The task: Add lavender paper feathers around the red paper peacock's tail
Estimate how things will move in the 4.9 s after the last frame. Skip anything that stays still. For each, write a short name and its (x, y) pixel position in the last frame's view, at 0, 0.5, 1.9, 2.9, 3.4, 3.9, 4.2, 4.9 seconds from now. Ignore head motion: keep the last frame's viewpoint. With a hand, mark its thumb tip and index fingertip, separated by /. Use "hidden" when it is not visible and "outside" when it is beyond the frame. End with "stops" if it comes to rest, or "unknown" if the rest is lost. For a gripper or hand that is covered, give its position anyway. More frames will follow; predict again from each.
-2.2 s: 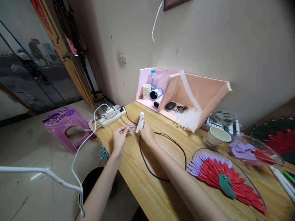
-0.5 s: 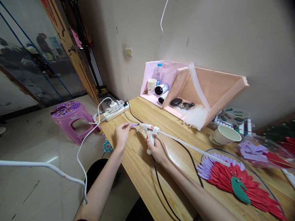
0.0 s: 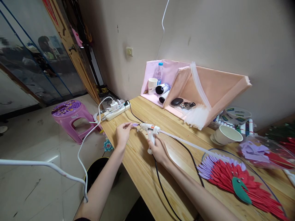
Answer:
white hot glue gun: (151, 131) (151, 131) (145, 132) (143, 130) (145, 129) (148, 129) stops
small lavender paper feather: (135, 124) (134, 124) (127, 120) (129, 121) (131, 122) stops
left hand: (133, 123)/(132, 123) (132, 123)/(132, 122) (125, 120)/(124, 119) (126, 121)/(126, 120) (128, 122)/(128, 121) stops
right hand: (148, 139)/(147, 141) (149, 139)/(147, 141) (158, 143)/(154, 137) (142, 138)/(141, 134) unknown

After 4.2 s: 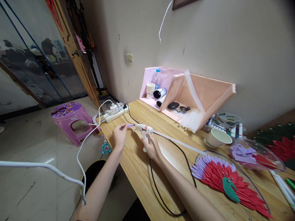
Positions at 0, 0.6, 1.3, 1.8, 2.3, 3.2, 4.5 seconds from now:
white hot glue gun: (145, 131) (146, 131) (152, 117) (149, 117) stops
small lavender paper feather: (130, 125) (130, 125) (139, 129) (162, 141) (172, 138) (249, 172) hidden
red and lavender paper peacock: (228, 182) (228, 182) (228, 182) (228, 182) (228, 182) (228, 182) (232, 178)
left hand: (128, 125)/(127, 124) (128, 124)/(127, 123) (136, 129)/(134, 125) (159, 140)/(156, 136) (170, 137)/(167, 134) (254, 177)/(248, 172) (216, 189)/(214, 151)
right hand: (143, 137)/(142, 140) (143, 138)/(141, 141) (151, 122)/(151, 121) (146, 120)/(147, 121) (161, 133)/(160, 133) (262, 176)/(250, 171) unknown

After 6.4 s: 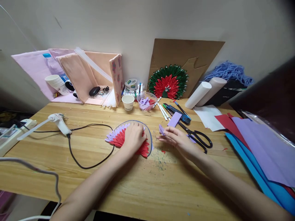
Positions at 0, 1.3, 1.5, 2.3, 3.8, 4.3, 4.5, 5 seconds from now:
small lavender paper feather: (161, 130) (148, 132) (147, 133) (144, 133) (142, 132) stops
right hand: (163, 131)/(163, 133) (152, 130)/(150, 131) (151, 131)/(149, 132) (148, 132)/(146, 133) (144, 134)/(143, 134) stops

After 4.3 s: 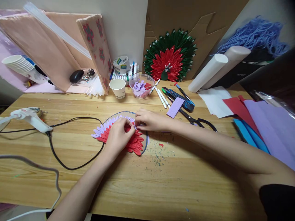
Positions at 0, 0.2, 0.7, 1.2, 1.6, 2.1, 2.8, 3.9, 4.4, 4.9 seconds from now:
red and lavender paper peacock: (123, 133) (123, 133) (123, 133) (123, 133) (123, 133) (123, 133) (125, 134) (121, 123) stops
left hand: (133, 127)/(132, 128) (133, 127)/(132, 128) (133, 127)/(132, 128) (134, 127)/(133, 129) (135, 129)/(135, 129) (136, 129)/(137, 129) (103, 117)/(103, 116) (92, 124)/(99, 123) (94, 121)/(100, 118) (95, 123)/(101, 120)
right hand: (138, 127)/(138, 127) (138, 127)/(138, 127) (138, 127)/(138, 127) (144, 123)/(143, 123) (142, 124)/(141, 124) (141, 122)/(141, 122) (150, 122)/(144, 120) (147, 116)/(144, 111) (138, 104)/(139, 105) (135, 106)/(135, 108)

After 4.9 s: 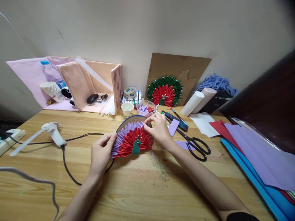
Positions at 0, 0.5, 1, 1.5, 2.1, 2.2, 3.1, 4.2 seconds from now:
red and lavender paper peacock: (133, 137) (133, 137) (133, 137) (133, 137) (133, 137) (133, 138) (139, 138) (136, 133)
long lavender paper strip: (183, 145) (183, 145) (183, 145) (183, 145) (183, 145) (183, 145) (183, 145) (192, 139)
left hand: (117, 135)/(119, 133) (117, 135)/(118, 134) (118, 136)/(119, 135) (117, 136)/(118, 135) (117, 136)/(118, 135) (117, 136)/(118, 135) (124, 131)/(123, 137) (183, 134)/(176, 139)
right hand: (145, 124)/(145, 125) (146, 124)/(146, 126) (146, 124)/(146, 127) (146, 124)/(147, 127) (146, 124)/(147, 126) (146, 124)/(146, 126) (162, 141)/(162, 145) (188, 137)/(185, 137)

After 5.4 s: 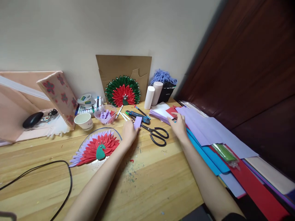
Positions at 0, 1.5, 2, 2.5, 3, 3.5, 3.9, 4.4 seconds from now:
short lavender paper rectangle: (138, 122) (141, 133) (143, 128) (140, 128) (127, 119) (124, 117) (129, 120) (129, 119)
large black scissors: (154, 133) (154, 133) (154, 133) (154, 133) (153, 129) (139, 147) (142, 144) (142, 143)
left hand: (138, 126)/(134, 123) (137, 127)/(136, 131) (144, 129)/(141, 126) (143, 126)/(142, 127) (130, 117)/(129, 117) (126, 115)/(125, 115) (132, 118)/(132, 119) (131, 118)/(131, 119)
right hand: (168, 116)/(170, 114) (145, 131)/(143, 131) (146, 128)/(148, 129) (147, 129)/(148, 132) (153, 133)/(155, 134) (145, 138)/(130, 152) (148, 137)/(131, 147) (148, 137)/(132, 148)

